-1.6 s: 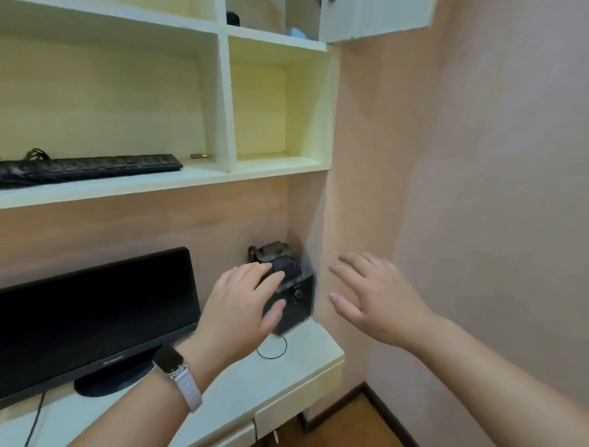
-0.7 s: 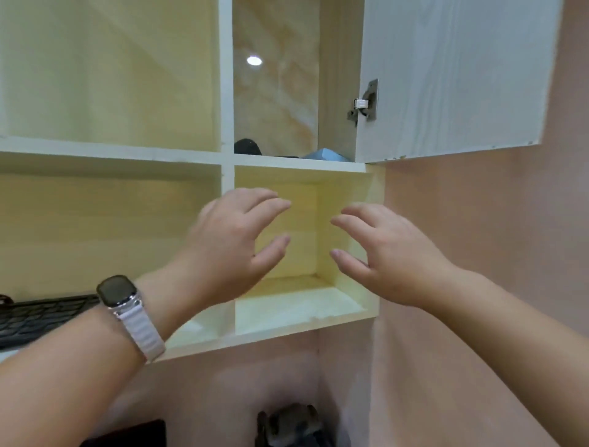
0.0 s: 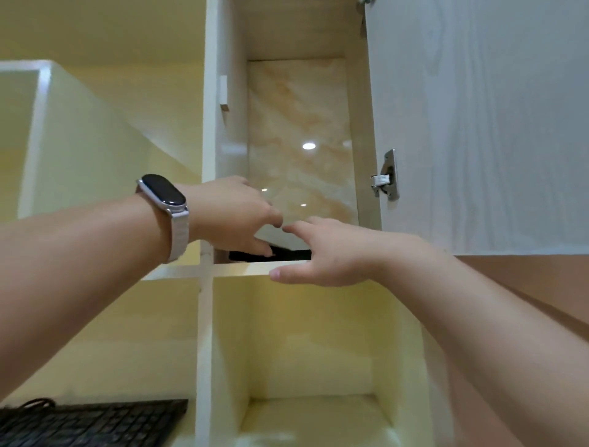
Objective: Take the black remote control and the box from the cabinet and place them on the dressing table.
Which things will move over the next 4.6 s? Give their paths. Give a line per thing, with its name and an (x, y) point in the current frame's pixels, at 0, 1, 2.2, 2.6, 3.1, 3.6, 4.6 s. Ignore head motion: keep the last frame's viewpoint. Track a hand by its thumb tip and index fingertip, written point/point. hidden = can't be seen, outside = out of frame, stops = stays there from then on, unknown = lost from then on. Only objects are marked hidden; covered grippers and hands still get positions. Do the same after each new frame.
large black remote control: (250, 255) (257, 245) (269, 327) (275, 401) outside hidden hidden
flat black box: (294, 253) (309, 253) (374, 293) (394, 411) outside hidden hidden
left hand: (276, 252)/(280, 224) (257, 239)/(246, 236) (256, 348)/(253, 342) (276, 425)/(282, 409) outside unknown
right hand: (271, 275)/(282, 227) (284, 272)/(295, 252) (384, 338)/(395, 330) outside/(396, 445) outside unknown

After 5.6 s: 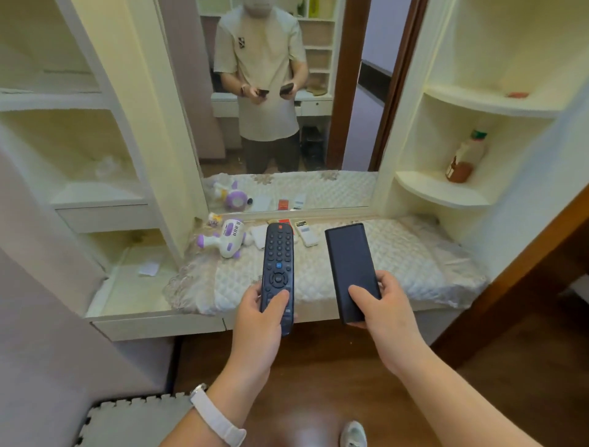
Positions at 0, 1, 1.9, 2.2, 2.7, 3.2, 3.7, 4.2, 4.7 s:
large black remote control: (278, 277) (341, 216) (329, 225) (330, 224) (331, 224) (331, 224) (331, 224) hidden hidden
flat black box: (352, 272) (370, 239) (346, 248) (345, 250) (342, 242) (339, 232) (339, 232) hidden hidden
left hand: (283, 288)/(280, 279) (345, 223)/(340, 223) (333, 230)/(326, 231) (335, 237)/(329, 232) (337, 228)/(328, 224) (339, 224)/(324, 221) (321, 269)/(299, 270) outside unknown
right hand: (351, 283)/(357, 271) (387, 223)/(387, 219) (347, 231)/(350, 230) (349, 233)/(349, 231) (357, 218)/(354, 218) (350, 211)/(341, 213) (328, 251)/(311, 248) (265, 444)/(226, 432) outside

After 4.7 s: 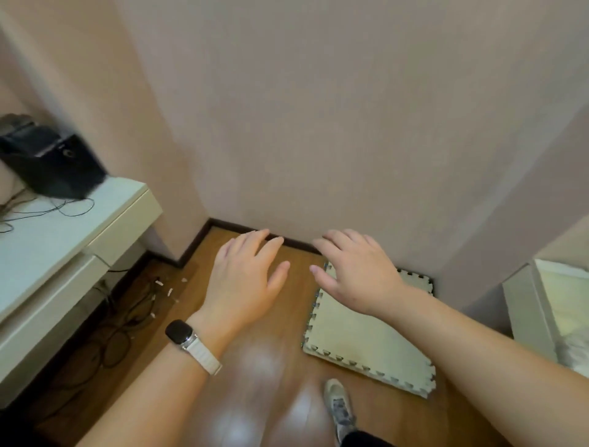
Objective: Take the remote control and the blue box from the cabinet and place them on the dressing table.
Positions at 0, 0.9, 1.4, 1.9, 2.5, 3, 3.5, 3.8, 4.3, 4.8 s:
left hand: (281, 263)/(276, 242) (157, 189)/(144, 179) (28, 165)/(21, 158) outside outside outside outside outside outside outside
right hand: (313, 267)/(319, 249) (184, 166)/(184, 161) (62, 147)/(67, 138) (8, 100)/(16, 95) outside outside outside outside outside outside

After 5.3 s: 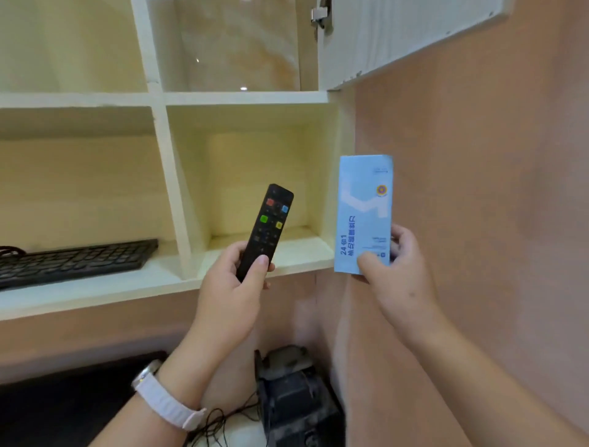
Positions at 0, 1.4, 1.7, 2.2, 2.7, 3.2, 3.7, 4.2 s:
slim black remote with colored buttons: (265, 234) outside hidden hidden hidden hidden hidden hidden
light blue box: (364, 214) outside hidden hidden hidden hidden hidden hidden
left hand: (262, 256)/(267, 247) outside unknown
right hand: (363, 258)/(372, 232) outside unknown

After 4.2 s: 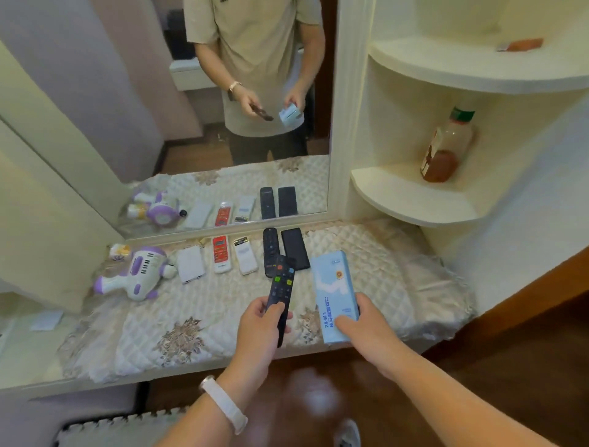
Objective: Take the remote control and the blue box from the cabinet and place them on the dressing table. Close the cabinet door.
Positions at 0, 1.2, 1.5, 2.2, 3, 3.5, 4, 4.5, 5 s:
slim black remote with colored buttons: (281, 295) (321, 242) (322, 243) (320, 244) (320, 244) hidden hidden hidden hidden
light blue box: (335, 296) (343, 249) (342, 250) (336, 236) (336, 236) hidden hidden hidden hidden
left hand: (278, 303)/(283, 303) (321, 247)/(323, 247) (325, 252)/(323, 246) (305, 256)/(294, 251) outside unknown
right hand: (337, 318)/(338, 301) (345, 249)/(350, 241) (347, 250)/(350, 244) (325, 240)/(323, 236) (136, 445)/(121, 420) outside unknown

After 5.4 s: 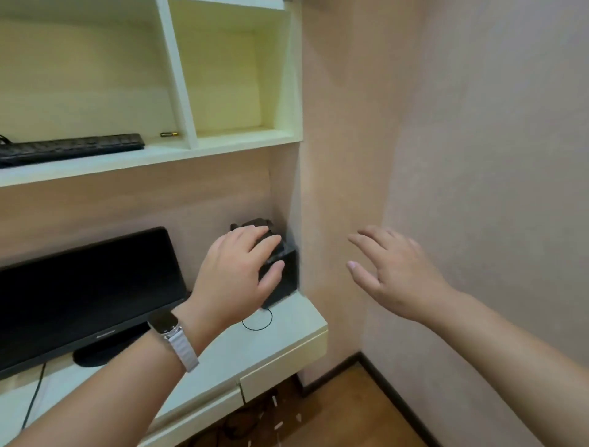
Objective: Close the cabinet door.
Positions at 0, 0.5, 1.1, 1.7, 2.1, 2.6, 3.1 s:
left hand: (275, 262)/(270, 241) (300, 183)/(293, 167) (270, 69)/(261, 47) (240, 51)/(245, 25) (217, 56)/(224, 30) (206, 57)/(211, 34) (208, 57)/(210, 32)
right hand: (350, 260)/(352, 240) (351, 163)/(348, 153) (349, 41)/(348, 17) outside (257, 0)/outside (231, 7)/outside (218, 7)/outside

